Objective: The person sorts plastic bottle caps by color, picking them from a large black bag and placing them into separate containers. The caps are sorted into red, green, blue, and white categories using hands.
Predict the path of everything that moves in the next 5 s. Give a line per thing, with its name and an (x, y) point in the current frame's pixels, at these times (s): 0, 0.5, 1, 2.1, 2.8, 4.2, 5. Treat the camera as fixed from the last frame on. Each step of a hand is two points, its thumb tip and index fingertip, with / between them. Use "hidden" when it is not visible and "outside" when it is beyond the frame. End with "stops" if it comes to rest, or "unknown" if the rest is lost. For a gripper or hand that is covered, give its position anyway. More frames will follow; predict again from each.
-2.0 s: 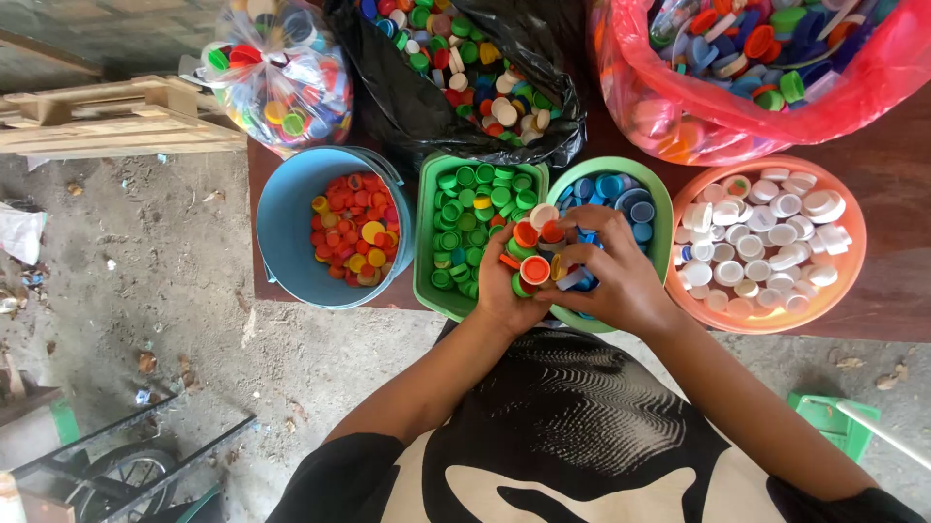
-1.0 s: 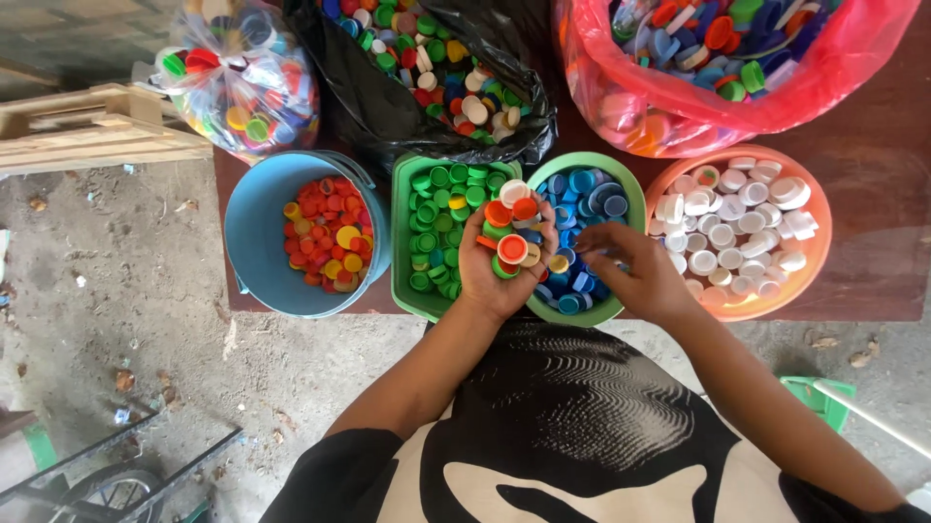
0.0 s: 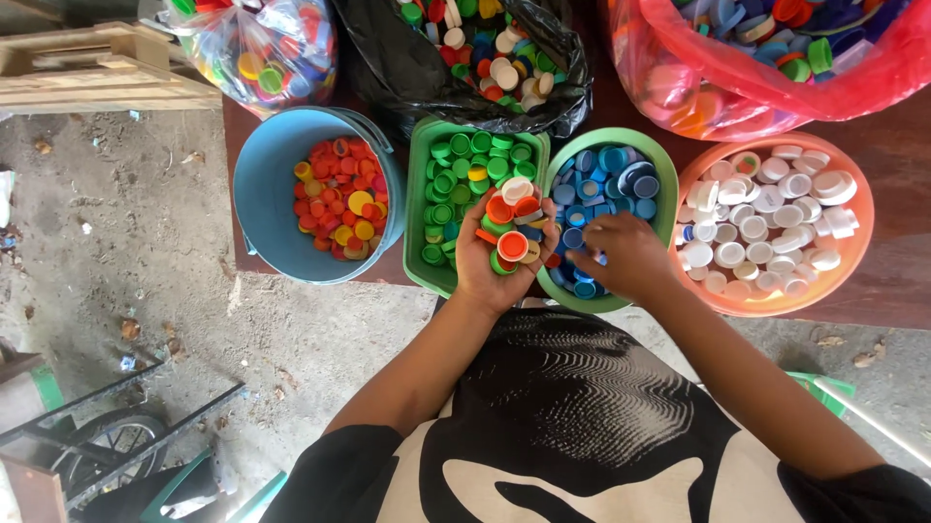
handful of mixed bottle caps: (512, 225) (506, 226) (501, 228) (442, 219) (454, 204) (461, 216) (474, 268)
gold bottle cap: (572, 234) (571, 227) hidden (398, 204) (441, 225) hidden hidden
orange bottle cap with white rim: (512, 245) (506, 248) (499, 250) (446, 232) (450, 228) (456, 236) (359, 216)
white bottle cap: (518, 190) (511, 192) (505, 194) hidden (476, 182) (481, 188) (450, 194)
left hand: (486, 193)/(530, 191) (482, 195)/(523, 191) (473, 198)/(516, 192) (437, 179)/(470, 183) (443, 173)/(476, 182) (443, 180)/(476, 186) (446, 223)/(485, 213)
right hand: (573, 260)/(594, 255) (572, 240)/(566, 222) (547, 273)/(564, 253) (397, 235)/(370, 168) (450, 234)/(422, 196) (433, 265)/(431, 220) (373, 243)/(353, 193)

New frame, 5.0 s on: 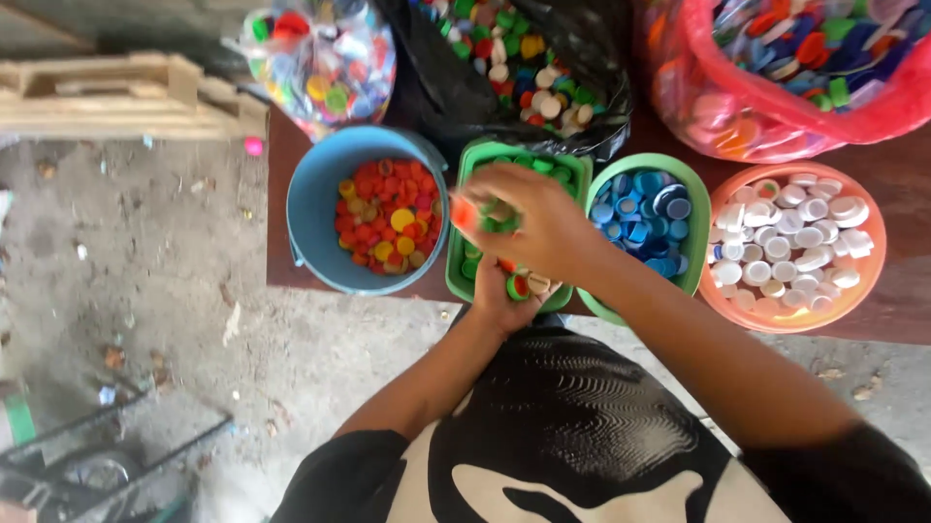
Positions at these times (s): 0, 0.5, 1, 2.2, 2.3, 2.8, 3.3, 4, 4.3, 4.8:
handful of mixed bottle caps: (527, 280) (488, 240) (494, 235) (505, 241) (505, 242) (504, 243) (504, 242) (509, 238) stops
orange bottle cap: (635, 225) (635, 225) (635, 225) (635, 225) (635, 225) (635, 225) (695, 236) (768, 249) (677, 231) (674, 229)
white bottle cap: hidden (517, 174) (559, 207) hidden hidden hidden hidden hidden hidden hidden
orange bottle cap: hidden (479, 222) (487, 219) (503, 222) (504, 221) (501, 222) (502, 221) (508, 217) stops
green bottle cap: hidden (472, 267) (471, 260) (487, 261) (486, 261) (486, 261) (486, 260) (491, 258) stops
tan bottle cap: hidden (493, 261) (493, 260) (508, 262) (509, 262) (507, 263) (508, 261) stops
left hand: (503, 237)/(540, 230) (468, 211)/(497, 206) (480, 203)/(510, 204) (499, 208)/(521, 208) (498, 208)/(520, 208) (496, 209)/(518, 209) (497, 209)/(518, 210) (505, 204)/(526, 207) stops
right hand: (473, 238)/(463, 192) (531, 176)/(508, 151) (535, 209)/(519, 187) (776, 266)/(790, 251) (668, 270)/(672, 252) (612, 254)/(620, 234) (617, 256)/(625, 238) (781, 258)/(781, 251) (839, 275)/(844, 267) (661, 251)/(660, 222)

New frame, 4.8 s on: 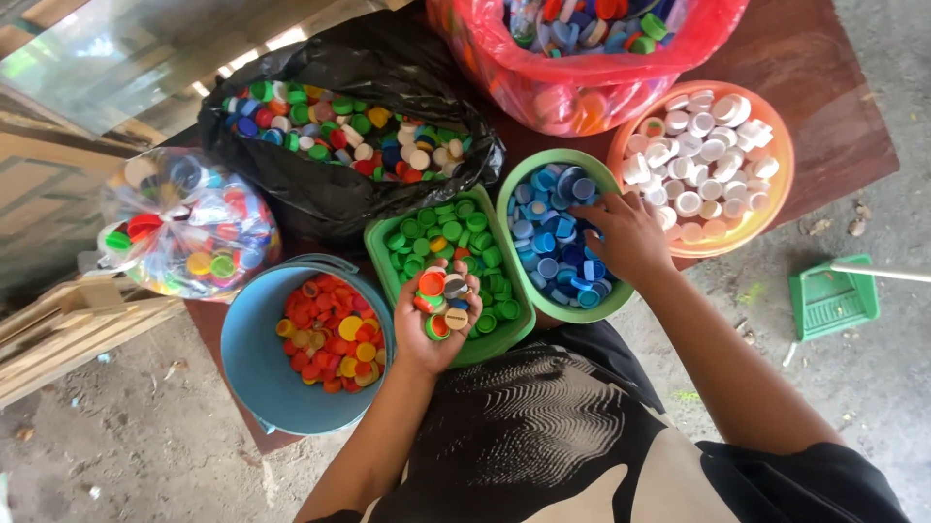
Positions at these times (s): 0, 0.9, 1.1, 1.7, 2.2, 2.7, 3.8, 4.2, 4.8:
handful of mixed bottle caps: (442, 301) (436, 304) (437, 303) (450, 301) (449, 300) (466, 304) (458, 302) (461, 303) (452, 303)
orange bottle cap: (584, 221) (578, 218) (578, 225) (486, 275) hidden hidden hidden hidden hidden
green bottle cap: (436, 327) (431, 329) (431, 329) (443, 330) (443, 328) (459, 329) (453, 329) (460, 329) (451, 330)
left hand: (422, 272)/(441, 265) (415, 277)/(433, 269) (416, 276)/(434, 269) (429, 279)/(445, 272) (424, 277)/(448, 264) (445, 278)/(473, 273) (437, 277)/(462, 264) (443, 277)/(469, 266) (431, 279)/(458, 266)
right hand: (589, 237)/(574, 212) (588, 230)/(589, 214) (585, 238)/(586, 222) (516, 276)/(507, 260) (470, 318)/(460, 299) (444, 312)/(425, 277) (444, 332)/(433, 309) (442, 322)/(436, 309) (445, 353)/(421, 330)

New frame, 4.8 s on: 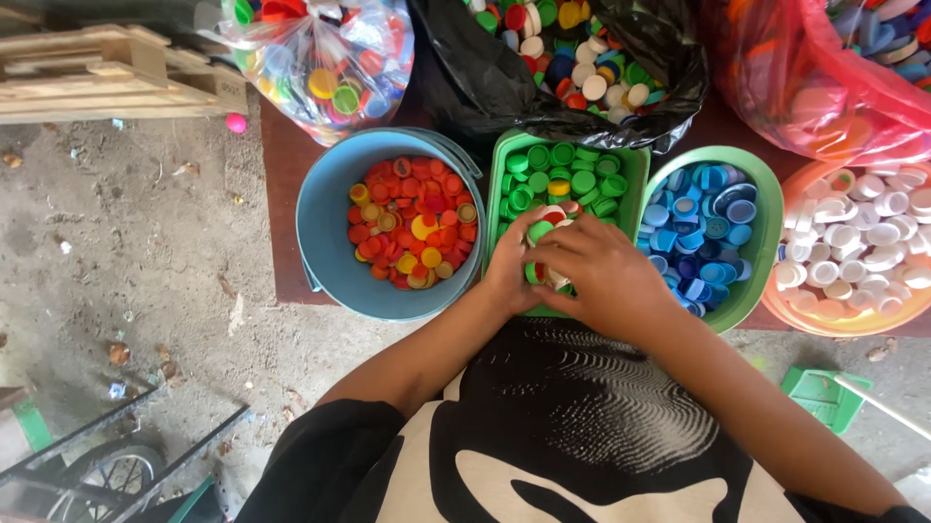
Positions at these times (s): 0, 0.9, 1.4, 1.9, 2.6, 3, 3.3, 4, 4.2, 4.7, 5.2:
handful of mixed bottle caps: (547, 245) (550, 248) (552, 244) (546, 243) (554, 243) (530, 235) (530, 238) (535, 232) stops
green bottle cap: (532, 272) (567, 246) (595, 236) (600, 219) hidden hidden hidden hidden hidden hidden hidden
green bottle cap: (540, 232) (541, 236) (539, 236) (530, 235) (550, 242) (610, 215) hidden hidden hidden hidden hidden
tan bottle cap: hidden (555, 271) (554, 271) (548, 267) (539, 263) (534, 260) (535, 265) (573, 255) (593, 240) (636, 260) (630, 233)
left hand: (539, 211)/(572, 210) (537, 207)/(570, 209) (538, 210)/(567, 211) (530, 209)/(555, 210) (532, 210)/(564, 209) (509, 205)/(532, 200) (510, 204)/(536, 201) stops
right hand: (542, 294)/(531, 261) (568, 267)/(563, 225) (615, 241)/(597, 215) (608, 241)/(620, 217) (549, 264)/(559, 224) (625, 236)/(622, 203) (598, 249)/(596, 236) (583, 276)/(564, 230) (634, 260)/(577, 212) (653, 224)/(617, 216) (640, 246)/(622, 206)

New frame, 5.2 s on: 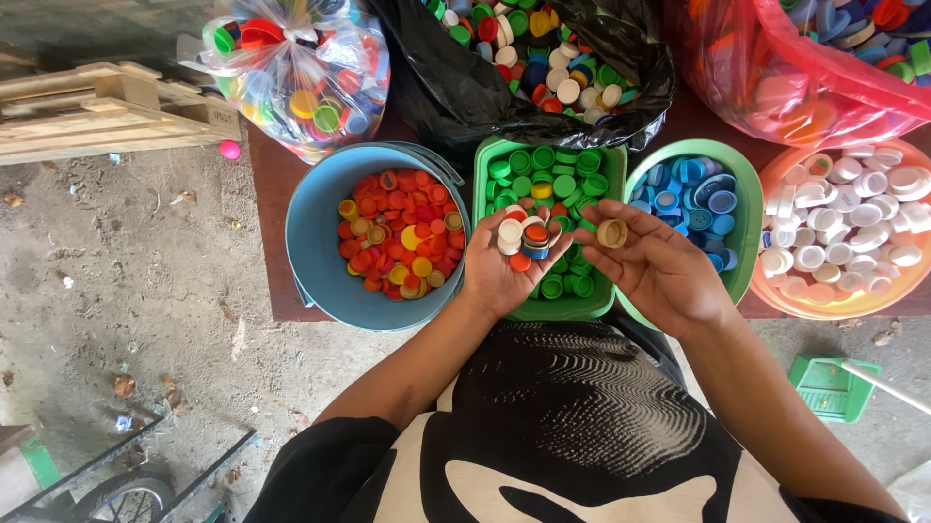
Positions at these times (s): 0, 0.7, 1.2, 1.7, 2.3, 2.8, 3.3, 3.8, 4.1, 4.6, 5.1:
handful of mixed bottle caps: (525, 237) (509, 242) (514, 251) (514, 247) (502, 260) (479, 238) stops
tan bottle cap: (612, 232) (670, 227) (640, 242) (561, 250) hidden hidden hidden hidden hidden hidden hidden
yellow bottle cap: (541, 190) (541, 190) (541, 190) (541, 190) (541, 190) (547, 213) (570, 228) hidden hidden hidden hidden
pinkish-red bottle cap: (554, 213) (554, 213) (554, 213) (554, 213) (554, 213) (554, 213) (554, 213) (554, 213) (560, 221) (569, 234) (578, 246)
left hand: (502, 210)/(525, 208) (488, 216)/(508, 211) (495, 224)/(517, 220) (493, 222)/(518, 216) (486, 235)/(507, 233) (455, 213)/(481, 206) stops
right hand: (623, 244)/(603, 206) (676, 230)/(663, 195) (645, 242)/(631, 215) (566, 248)/(546, 226) (557, 204)/(546, 186) (552, 229)/(565, 210) (584, 226)/(585, 220) (569, 216)/(568, 202) (561, 241)/(549, 213) (562, 246)/(566, 235) (571, 258)/(585, 243)

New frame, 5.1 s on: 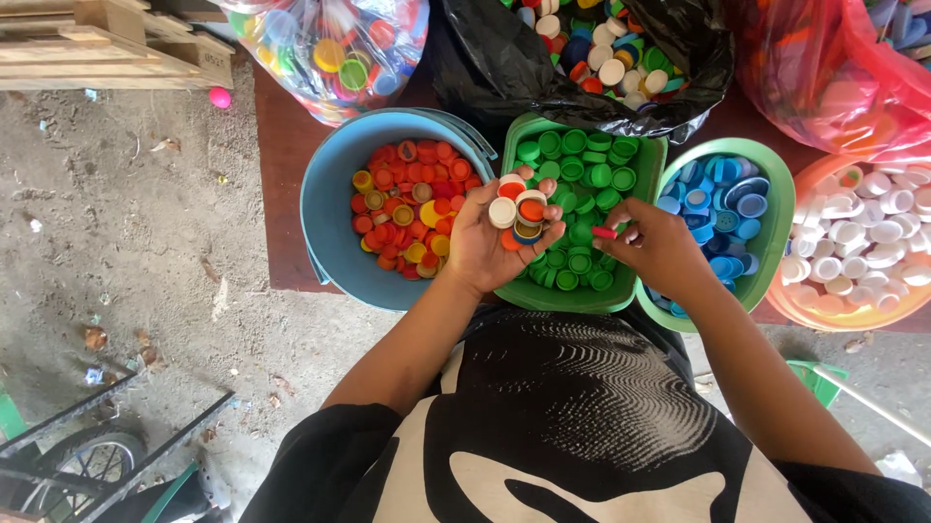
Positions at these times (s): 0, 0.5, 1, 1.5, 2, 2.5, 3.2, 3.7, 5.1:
pinkish-red bottle cap: (604, 232) (597, 208) (583, 217) (514, 247) (493, 236) (487, 233) (425, 230) (370, 228) (370, 228)
right hand: (599, 244)/(614, 230) (613, 210)/(600, 210) (600, 222)/(600, 214) (550, 232)/(551, 226) (504, 267)/(494, 228) (495, 252)/(493, 220) (515, 222)/(511, 202) (524, 269)/(505, 235) (542, 228)/(550, 200)

